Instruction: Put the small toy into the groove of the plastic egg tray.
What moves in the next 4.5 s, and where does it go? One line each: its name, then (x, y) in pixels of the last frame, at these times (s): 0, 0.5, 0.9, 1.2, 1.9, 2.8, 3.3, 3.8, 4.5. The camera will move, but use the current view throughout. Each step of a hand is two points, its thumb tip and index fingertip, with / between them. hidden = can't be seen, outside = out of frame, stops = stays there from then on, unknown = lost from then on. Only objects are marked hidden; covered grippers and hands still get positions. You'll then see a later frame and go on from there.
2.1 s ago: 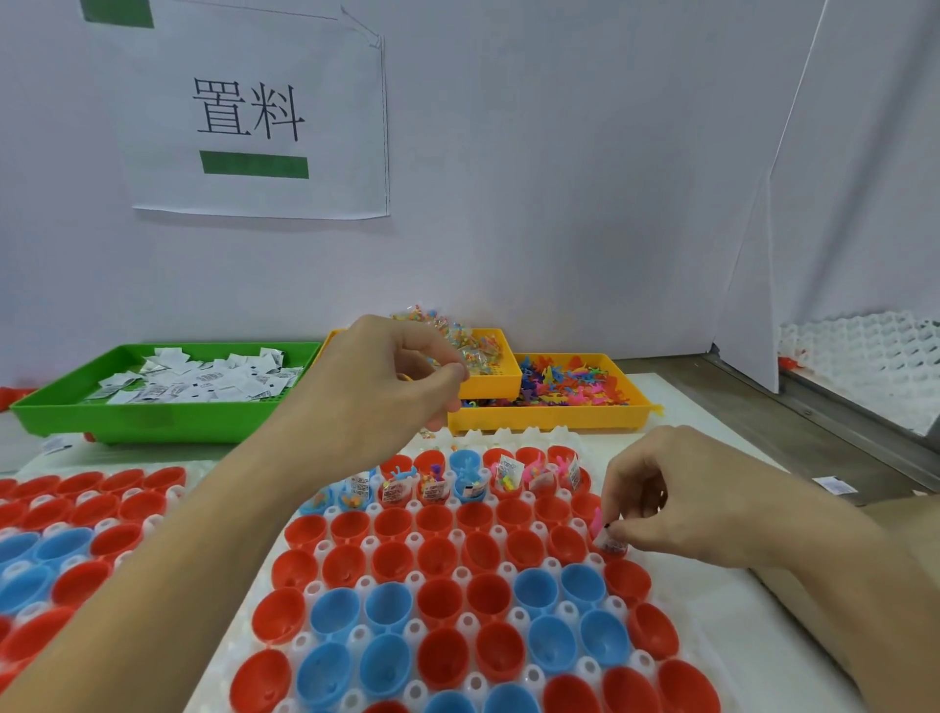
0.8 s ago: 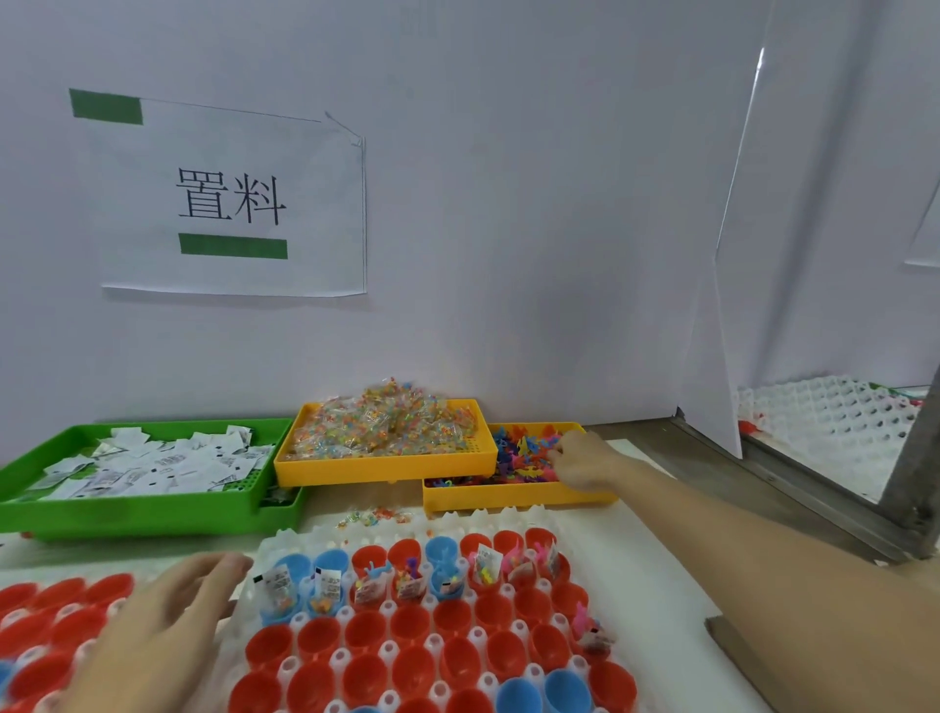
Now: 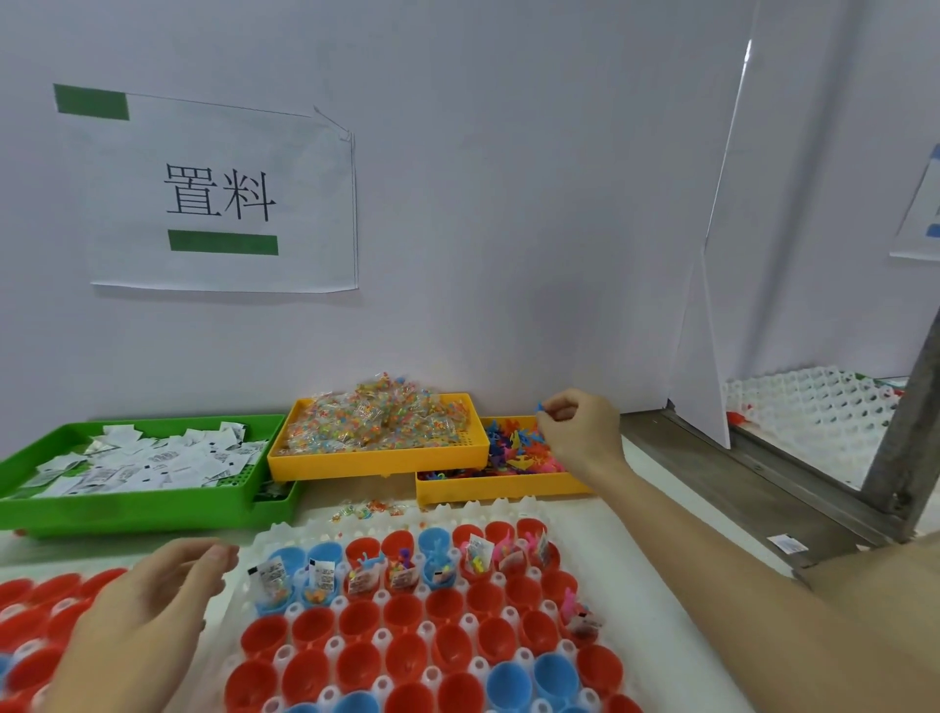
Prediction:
small blue plastic toy: (540, 409) (450, 514) (375, 604) (500, 552) (538, 620) stops
clear packet of colorful beads: hidden hidden hidden hidden hidden hidden (441, 408) (520, 531) (538, 607)
left hand: (229, 537)/(240, 540) (295, 563)/(310, 557) (390, 652)/(409, 616) (354, 614)/(369, 606) (323, 584)/(336, 592) (268, 559)/(291, 576) (268, 556)/(291, 574) (271, 562)/(294, 575) (269, 564)/(295, 575)
right hand: (542, 408)/(543, 408) (451, 508)/(453, 506) (391, 594)/(380, 585) (500, 542)/(495, 544) (520, 596)/(510, 607) (431, 436)/(444, 428) (437, 406)/(440, 402) (517, 528)/(506, 517) (532, 595)/(527, 608)

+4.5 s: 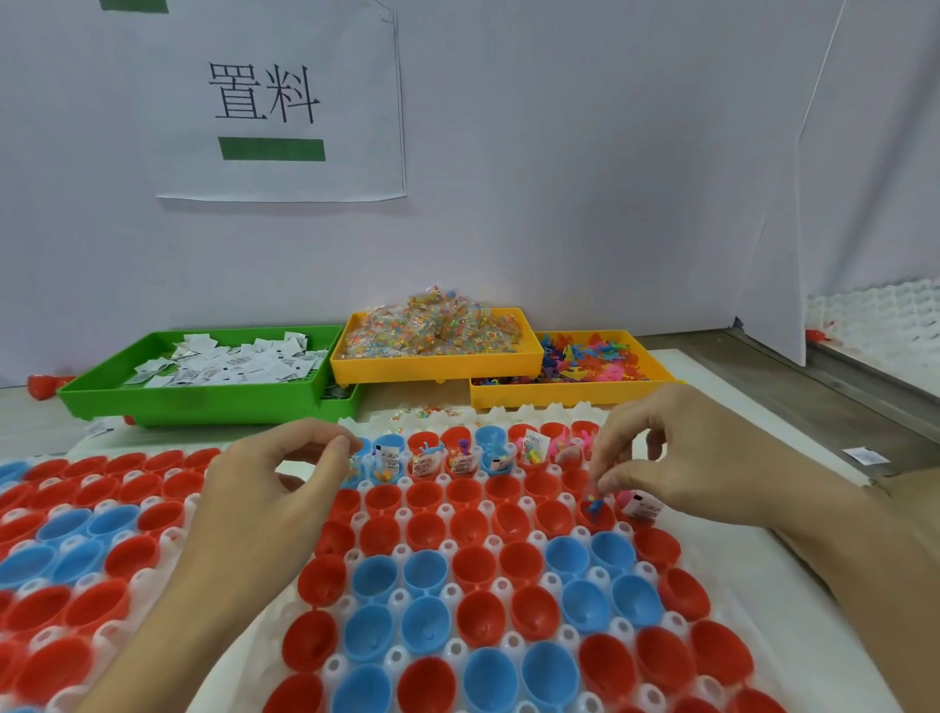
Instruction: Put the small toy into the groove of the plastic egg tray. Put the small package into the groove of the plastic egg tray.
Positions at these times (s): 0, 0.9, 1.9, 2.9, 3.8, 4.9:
left hand: (341, 440)/(366, 449) (343, 439)/(367, 448) (336, 438)/(362, 447) (274, 335)/(272, 341) (602, 471)/(609, 474) (587, 439)/(566, 436)
right hand: (590, 480)/(587, 488) (581, 494)/(576, 503) (576, 493)/(578, 499) (619, 392)/(606, 399) (618, 393)/(602, 398) (652, 385)/(635, 379)

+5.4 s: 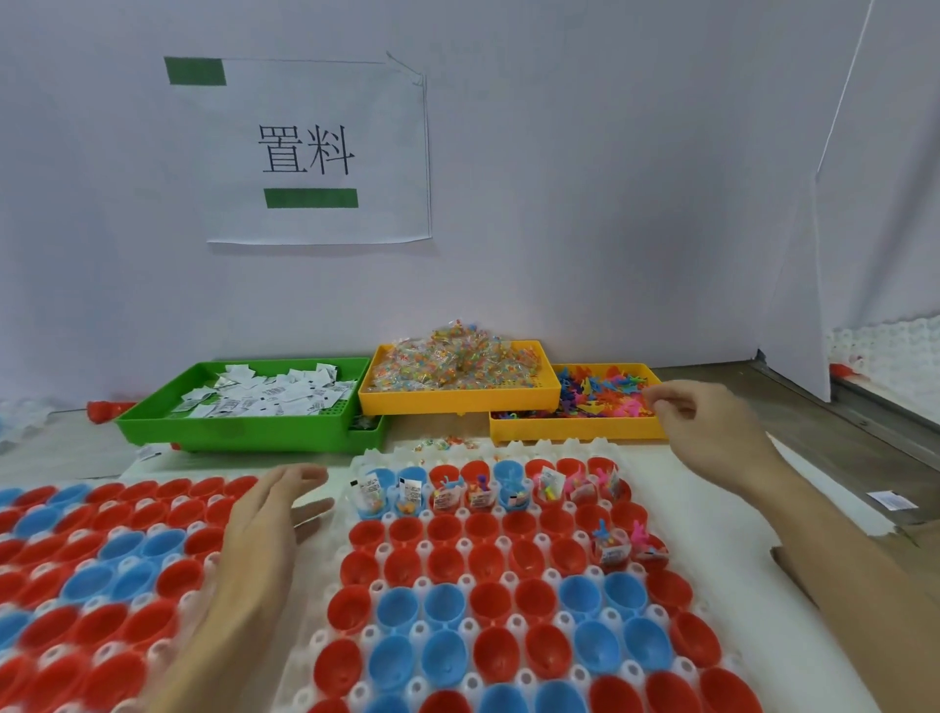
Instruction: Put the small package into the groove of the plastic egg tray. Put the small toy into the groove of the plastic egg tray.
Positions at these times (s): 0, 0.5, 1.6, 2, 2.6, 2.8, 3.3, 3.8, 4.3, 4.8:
small pink plastic toy: hidden (626, 404) (621, 418) (555, 491) (566, 541) stops
right hand: (661, 399)/(640, 392) (630, 408)/(631, 402) (624, 417)/(615, 400) (557, 475)/(546, 476) (549, 520)/(539, 536) (545, 522)/(530, 530) (554, 446)/(539, 448) (474, 377)/(484, 376) (490, 356)/(495, 351) (514, 340)/(510, 336)

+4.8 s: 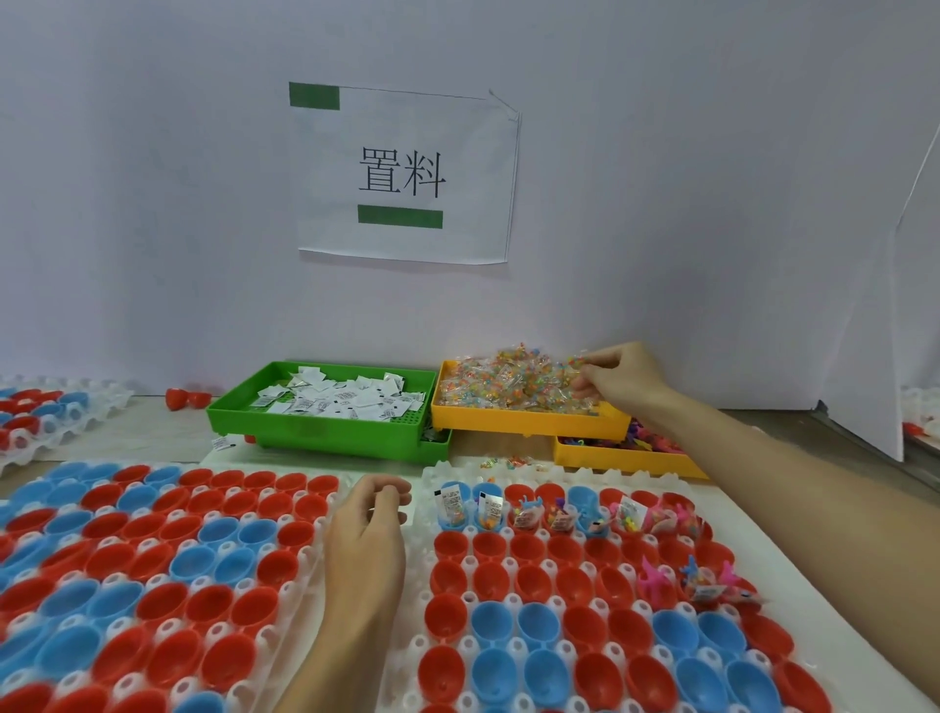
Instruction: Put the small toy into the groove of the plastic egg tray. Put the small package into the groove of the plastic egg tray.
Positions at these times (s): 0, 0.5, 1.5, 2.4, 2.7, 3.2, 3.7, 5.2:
clear packet of colorful beads: (577, 373) (676, 477) (658, 555) (668, 583) stops
left hand: (384, 489)/(413, 487) (382, 491)/(413, 487) (377, 492)/(409, 487) (379, 490)/(411, 485) (381, 491)/(414, 487) (382, 492)/(415, 488) (389, 471)/(415, 468) (617, 481)/(639, 472)
right hand: (585, 368)/(579, 364) (687, 466)/(662, 484) (655, 526)/(634, 537) (646, 563)/(647, 578) (647, 560)/(637, 579) (646, 572)/(645, 577) (653, 564)/(636, 576) (686, 459)/(642, 490)

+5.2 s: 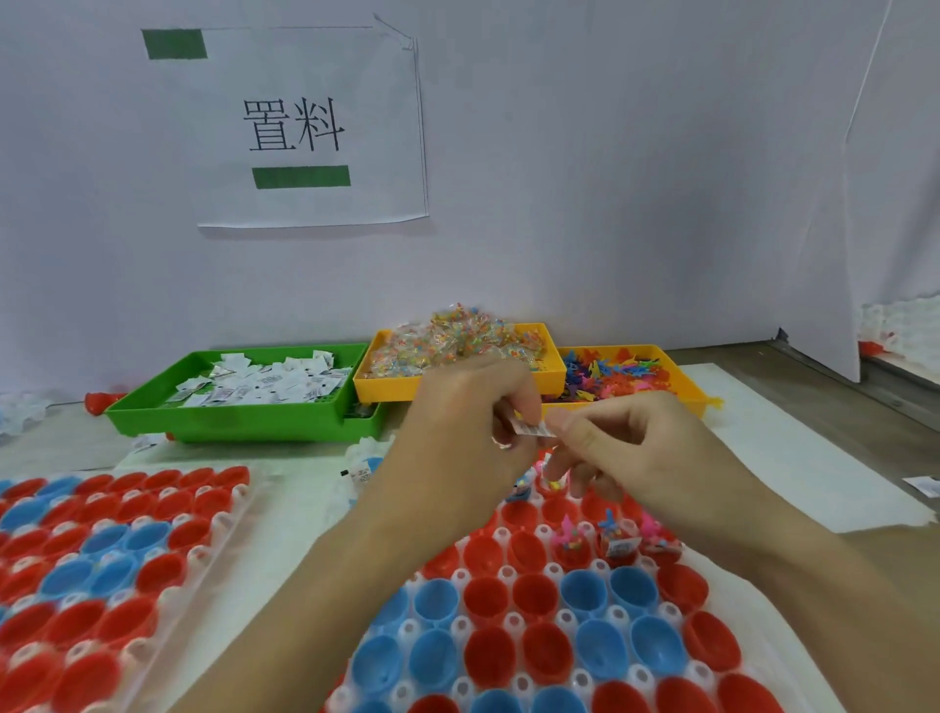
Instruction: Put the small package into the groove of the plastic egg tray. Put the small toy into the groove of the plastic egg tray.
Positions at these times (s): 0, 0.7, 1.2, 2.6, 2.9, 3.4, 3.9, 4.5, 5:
small white printed packet: (535, 429) (559, 480) (577, 539) (564, 547) (573, 552) stops
left hand: (515, 441)/(533, 429) (557, 496)/(546, 468) (539, 495)/(541, 466) (550, 540)/(548, 529) (576, 556)/(567, 545) (579, 560)/(565, 537) (308, 426)/(321, 435) (294, 462)/(327, 458) (292, 458)/(325, 455)
right hand: (560, 410)/(531, 448) (562, 482)/(562, 488) (568, 528)/(552, 538) (558, 545)/(557, 552) (561, 545)/(574, 555) (587, 452)/(584, 464) (634, 368)/(622, 367) (602, 379)/(591, 382) (624, 337)/(619, 325)

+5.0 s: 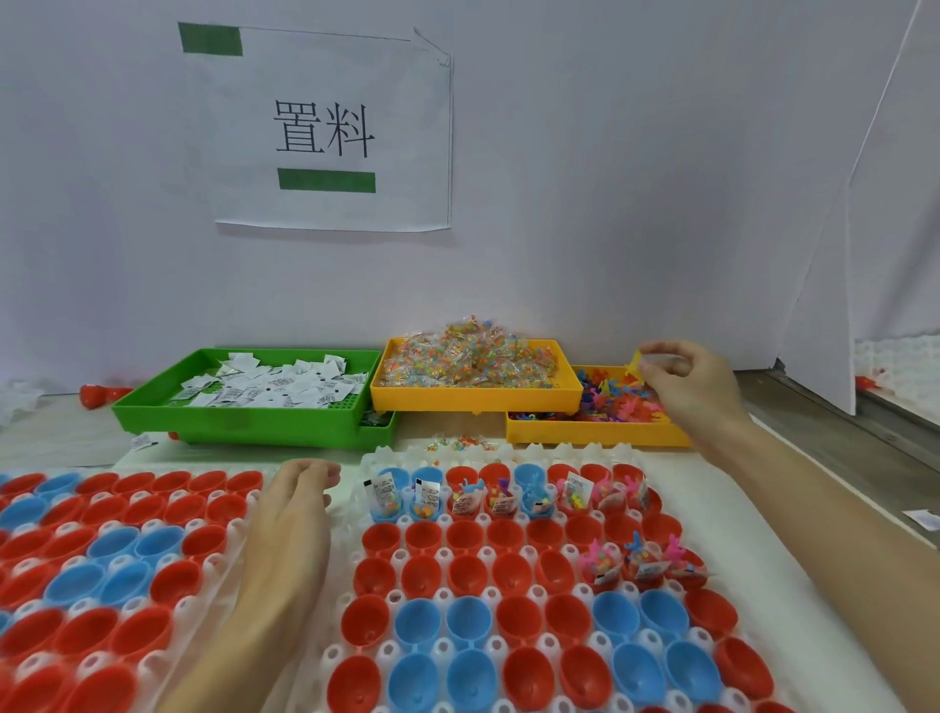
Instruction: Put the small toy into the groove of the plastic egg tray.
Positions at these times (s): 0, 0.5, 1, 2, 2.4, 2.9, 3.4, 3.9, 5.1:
small yellow plastic toy: (634, 366) (562, 524) (564, 535) (547, 553) (550, 551) (549, 559) stops
left hand: (314, 466)/(347, 464) (329, 475)/(358, 473) (461, 520)/(485, 534) (548, 588)/(564, 553) (543, 576)/(562, 556) (545, 578)/(563, 559) (544, 579)/(565, 566) (456, 356)/(463, 358) (537, 366)/(545, 372)
right hand: (642, 360)/(637, 348) (555, 509)/(547, 510) (565, 519)/(551, 523) (544, 535)/(529, 540) (552, 523)/(529, 531) (546, 529)/(526, 534) (551, 522)/(528, 529) (616, 445)/(591, 439) (599, 440)/(583, 423)

